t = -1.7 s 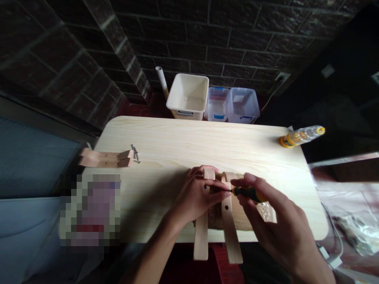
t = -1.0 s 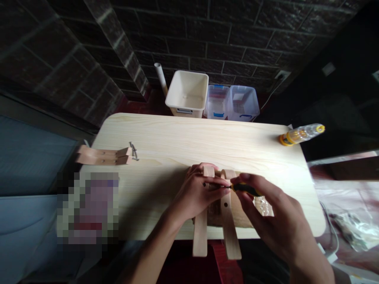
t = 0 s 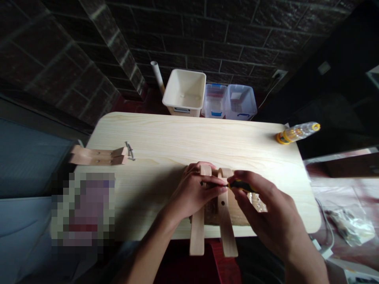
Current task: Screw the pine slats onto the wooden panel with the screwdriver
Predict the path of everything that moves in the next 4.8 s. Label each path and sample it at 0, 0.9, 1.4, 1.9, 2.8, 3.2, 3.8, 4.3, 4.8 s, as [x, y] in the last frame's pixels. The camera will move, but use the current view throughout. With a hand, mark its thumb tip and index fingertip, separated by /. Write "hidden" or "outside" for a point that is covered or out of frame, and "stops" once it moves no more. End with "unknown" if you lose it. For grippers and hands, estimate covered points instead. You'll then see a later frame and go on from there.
right hand: [238, 195]/[234, 175] [234, 194]/[230, 176] [235, 193]/[232, 175] [246, 197]/[240, 167] [248, 201]/[240, 179] [251, 203]/[244, 181] [247, 204]/[245, 184] [252, 205]/[247, 181] [251, 204]/[246, 188]

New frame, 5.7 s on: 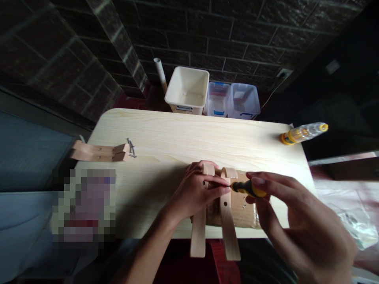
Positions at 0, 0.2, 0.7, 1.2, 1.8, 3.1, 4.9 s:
right hand: [257, 207]/[255, 186] [256, 207]/[254, 187] [254, 207]/[252, 190] [256, 208]/[254, 189] [252, 203]/[250, 192] [252, 203]/[250, 184] unknown

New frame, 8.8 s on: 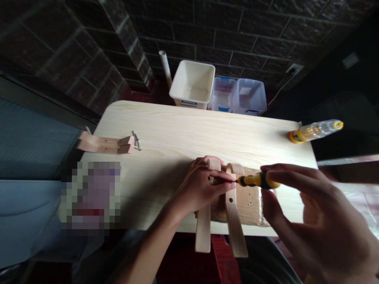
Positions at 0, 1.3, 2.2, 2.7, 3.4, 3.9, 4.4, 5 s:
right hand: [265, 194]/[265, 176] [261, 193]/[262, 177] [268, 194]/[268, 177] [270, 195]/[269, 179] [266, 195]/[267, 178] [270, 195]/[273, 178] [269, 197]/[271, 180] [268, 194]/[269, 180]

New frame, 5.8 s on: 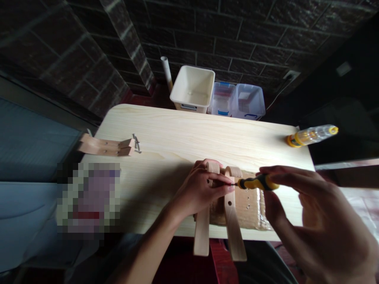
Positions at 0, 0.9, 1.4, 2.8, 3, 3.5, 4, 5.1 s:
yellow and black screwdriver: [257, 182] [253, 185] [251, 180] [249, 211] [250, 211] [251, 215] [254, 216] [258, 215]
left hand: [234, 188]/[234, 184] [231, 188]/[233, 184] [232, 188]/[232, 186] [224, 209]/[223, 198] [224, 208]/[223, 200] stops
right hand: [266, 198]/[266, 182] [262, 198]/[254, 188] [255, 195]/[252, 180] [259, 233]/[247, 220] [264, 234]/[252, 218] [264, 239]/[249, 225] [269, 244]/[251, 233] [269, 237]/[254, 220]

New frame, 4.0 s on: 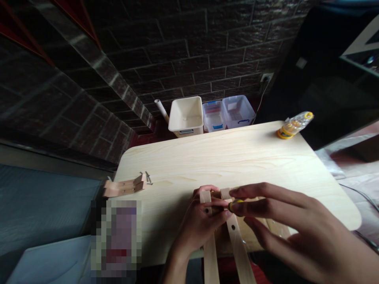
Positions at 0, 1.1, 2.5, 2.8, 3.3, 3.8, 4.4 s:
right hand: [253, 225]/[233, 218] [252, 220]/[232, 208] [250, 221]/[232, 212] [252, 220]/[235, 213] [252, 221]/[234, 211] [251, 224]/[233, 215] [254, 221]/[234, 215]

